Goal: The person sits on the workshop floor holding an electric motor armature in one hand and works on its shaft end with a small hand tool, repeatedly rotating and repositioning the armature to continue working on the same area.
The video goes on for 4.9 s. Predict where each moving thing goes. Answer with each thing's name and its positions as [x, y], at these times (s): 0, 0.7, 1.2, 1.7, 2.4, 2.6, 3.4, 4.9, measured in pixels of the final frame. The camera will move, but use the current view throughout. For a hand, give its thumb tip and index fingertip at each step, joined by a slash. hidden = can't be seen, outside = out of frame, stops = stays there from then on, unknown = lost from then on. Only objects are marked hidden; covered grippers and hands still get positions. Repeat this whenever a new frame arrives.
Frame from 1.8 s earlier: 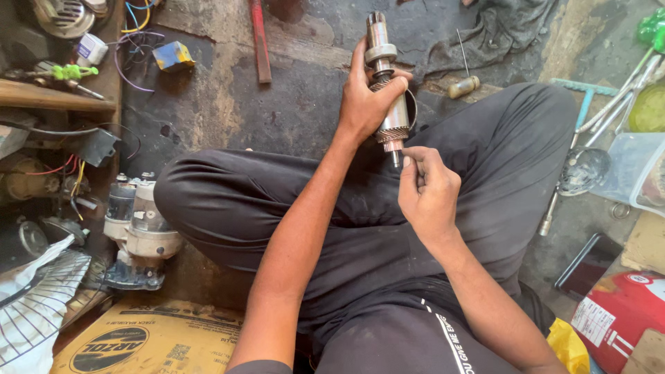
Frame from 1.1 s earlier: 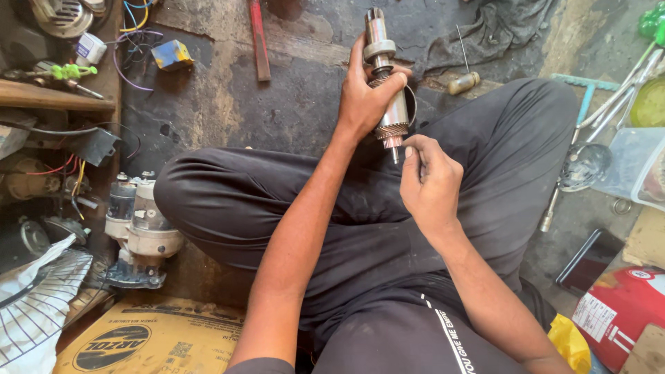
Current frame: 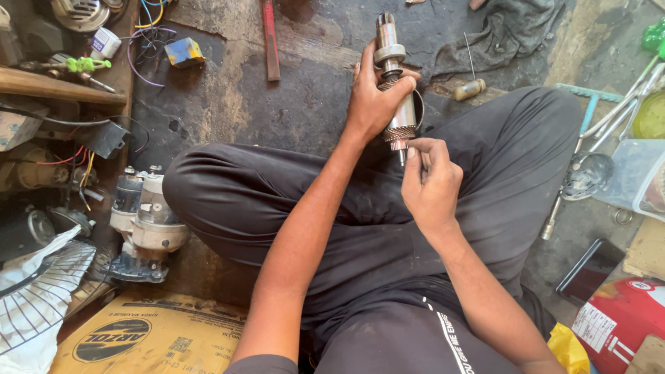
small thin metal blade tool: [408, 146] [409, 146] [408, 141] [413, 151] hidden hidden [421, 154] [414, 150]
left hand: [409, 80]/[384, 36] [409, 82]/[385, 37] [409, 82]/[382, 37] [409, 83]/[385, 38] [406, 81]/[399, 41] [421, 82]/[399, 44] stops
right hand: [412, 148]/[413, 147] [413, 147]/[414, 143] [413, 145]/[414, 142] [419, 155]/[421, 150] [403, 165]/[394, 167] [420, 161]/[423, 153] [427, 157]/[423, 148] [420, 154]/[417, 145]

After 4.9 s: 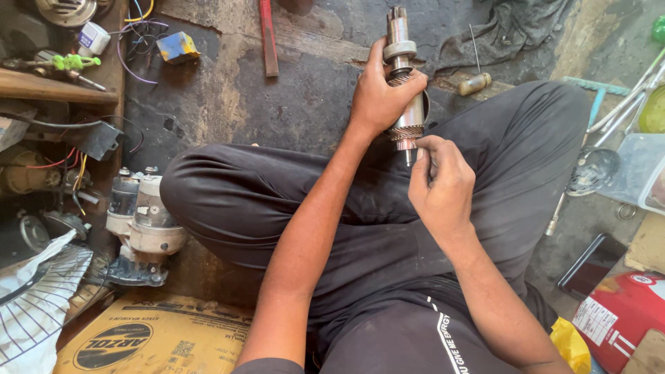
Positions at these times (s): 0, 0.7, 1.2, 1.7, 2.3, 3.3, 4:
right hand: [423, 152]/[421, 142] [420, 156]/[419, 146] [418, 154]/[418, 146] [418, 155]/[419, 147] [417, 152]/[418, 147] [423, 149]/[430, 152] [425, 152]/[432, 160]

